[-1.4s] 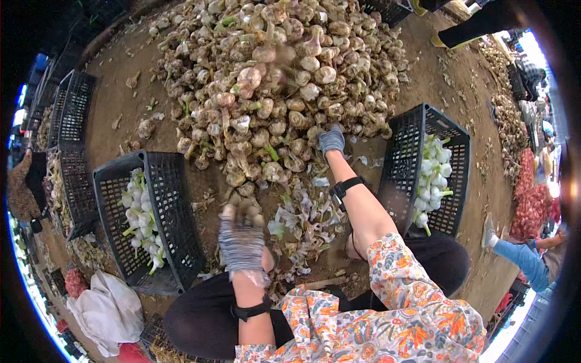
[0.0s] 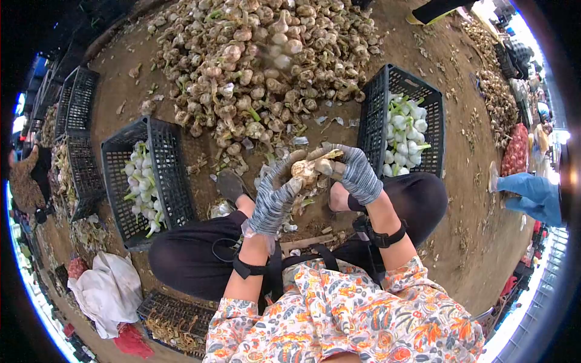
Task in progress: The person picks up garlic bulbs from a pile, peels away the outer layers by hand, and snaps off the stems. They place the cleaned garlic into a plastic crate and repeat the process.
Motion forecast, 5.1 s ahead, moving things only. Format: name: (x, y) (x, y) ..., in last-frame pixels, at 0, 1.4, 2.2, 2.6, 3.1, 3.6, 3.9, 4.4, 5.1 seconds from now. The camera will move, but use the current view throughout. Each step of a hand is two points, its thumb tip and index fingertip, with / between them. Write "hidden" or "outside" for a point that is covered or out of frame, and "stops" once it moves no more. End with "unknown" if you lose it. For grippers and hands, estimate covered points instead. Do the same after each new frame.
small garlic bulb with green stem: (304, 171) (303, 169) (308, 176) (307, 175) (311, 178) (313, 176) (316, 177) (315, 174) (310, 172)
left hand: (305, 180)/(303, 156) (289, 168)/(298, 157) (298, 178)/(301, 163) (305, 174)/(303, 157) (319, 190)/(311, 163) (311, 184)/(311, 163) (307, 182)/(312, 162) stops
right hand: (320, 167)/(316, 158) (327, 158)/(329, 142) (319, 172)/(316, 169) (316, 178)/(316, 163) (323, 172)/(322, 170) (321, 171)/(319, 165) (331, 172)/(323, 168) (326, 173)/(322, 162) (333, 157)/(337, 153)

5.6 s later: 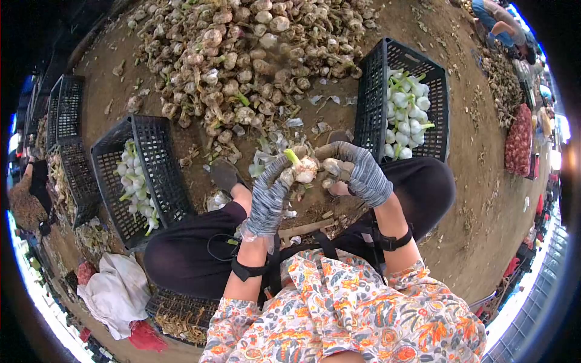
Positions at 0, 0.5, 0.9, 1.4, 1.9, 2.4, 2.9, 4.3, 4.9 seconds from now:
small garlic bulb with green stem: (305, 170) (308, 171) (304, 170) (302, 165) (301, 166) (304, 172) (301, 168) (297, 175) (293, 175)
left hand: (295, 172)/(297, 155) (308, 179)/(301, 153) (306, 180)/(295, 154) (305, 176)/(293, 150) (302, 179)/(291, 151) (295, 174)/(294, 156) (300, 173)/(293, 154) (288, 175)/(290, 167) (278, 172)/(281, 162)
right hand: (325, 166)/(321, 160) (323, 171)/(321, 161) (320, 167)/(319, 160) (334, 157)/(334, 147) (341, 150)/(338, 143) (315, 165)/(316, 160) (318, 160)/(321, 152) (307, 164)/(304, 161) (307, 164)/(303, 161)

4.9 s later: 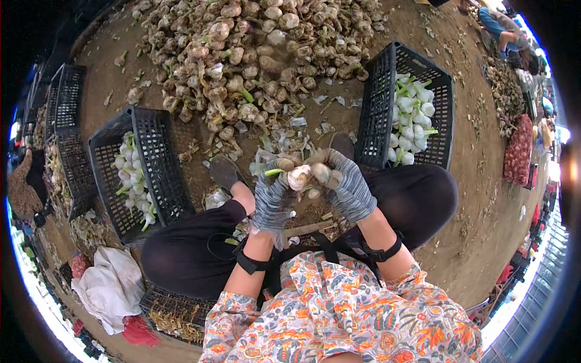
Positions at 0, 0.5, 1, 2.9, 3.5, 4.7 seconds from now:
small garlic bulb with green stem: (300, 178) (278, 170) hidden hidden hidden hidden
large garlic bulb with green stem: hidden hidden hidden (309, 147) (271, 158) (292, 180)
left hand: (285, 174)/(288, 163) (266, 170)/(266, 160) (153, 164)/(152, 160) (307, 170)/(312, 144) (269, 175)/(263, 142) (279, 159)/(295, 164)
right hand: (316, 168)/(311, 164) (292, 165)/(289, 155) (267, 91)/(270, 81) (347, 148)/(350, 140) (340, 151)/(338, 143) (314, 190)/(304, 171)

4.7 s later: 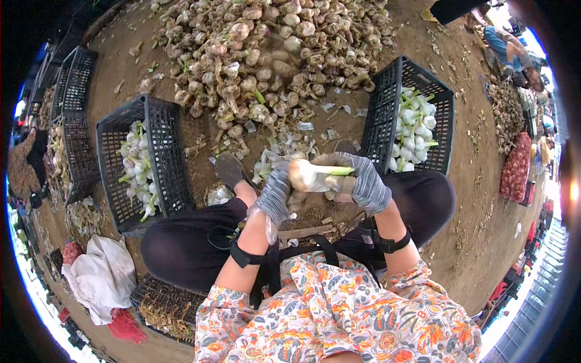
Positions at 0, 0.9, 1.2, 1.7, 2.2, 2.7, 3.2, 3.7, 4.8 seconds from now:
large garlic bulb with green stem: (302, 174) (299, 153) (297, 152) (308, 157) (315, 147) (301, 156) (295, 152) (295, 148) (148, 165)
left hand: (290, 155)/(304, 162) (294, 150)/(286, 138) (296, 150)/(300, 143) (284, 143)/(313, 144) (305, 147)/(307, 141) (282, 143)/(299, 138) (282, 150)/(296, 142) (283, 146)/(298, 141) (136, 164)/(142, 153)
right hand: (326, 182)/(317, 164) (319, 168)/(320, 158) (321, 166)/(320, 153) (343, 158)/(330, 152) (336, 179)/(334, 168) (331, 189)/(331, 164) (350, 154)/(344, 161) (360, 166)/(351, 158) (301, 86)/(309, 78)

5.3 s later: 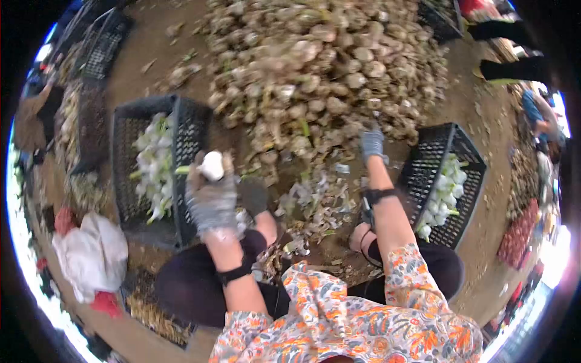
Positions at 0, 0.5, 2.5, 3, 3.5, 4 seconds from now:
garlic bulb with long pale stem: hidden (333, 201) (388, 242) (390, 244) (394, 256) (393, 262)
left hand: (193, 169)/(202, 156) (289, 218)/(272, 186) (377, 232)/(380, 211) (387, 253)/(391, 220) (395, 267)/(391, 231) (392, 273)/(392, 236)
right hand: (361, 132)/(363, 122) (350, 205)/(337, 190) (397, 264)/(397, 249) (412, 242)/(416, 230) (410, 259)/(406, 244) (420, 242)/(422, 232)

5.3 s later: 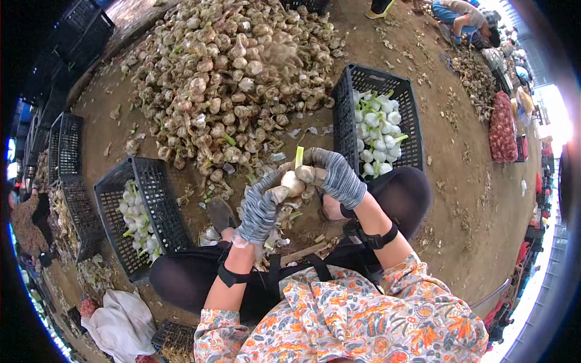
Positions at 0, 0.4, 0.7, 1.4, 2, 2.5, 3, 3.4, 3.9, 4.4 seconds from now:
garlic bulb with long pale stem: (293, 182) (292, 181) (285, 170) (273, 167) (277, 165) (281, 169) (282, 166) (289, 175) (297, 180) (295, 181)
left hand: (285, 187)/(290, 170) (278, 183)/(294, 172) (283, 179)/(281, 161) (262, 165)/(270, 156) (275, 176)/(269, 153) (278, 178)/(270, 159) (279, 174)/(275, 158) (283, 179)/(280, 165) (289, 185)/(287, 170) (289, 189)/(287, 172)
right hand: (300, 172)/(298, 163) (307, 171)/(305, 164) (295, 174)/(295, 161) (288, 175)/(288, 162) (307, 176)/(305, 157) (294, 165)/(292, 161) (303, 178)/(301, 168) (311, 169)/(311, 157) (313, 173)/(309, 168) (304, 181)/(304, 173)

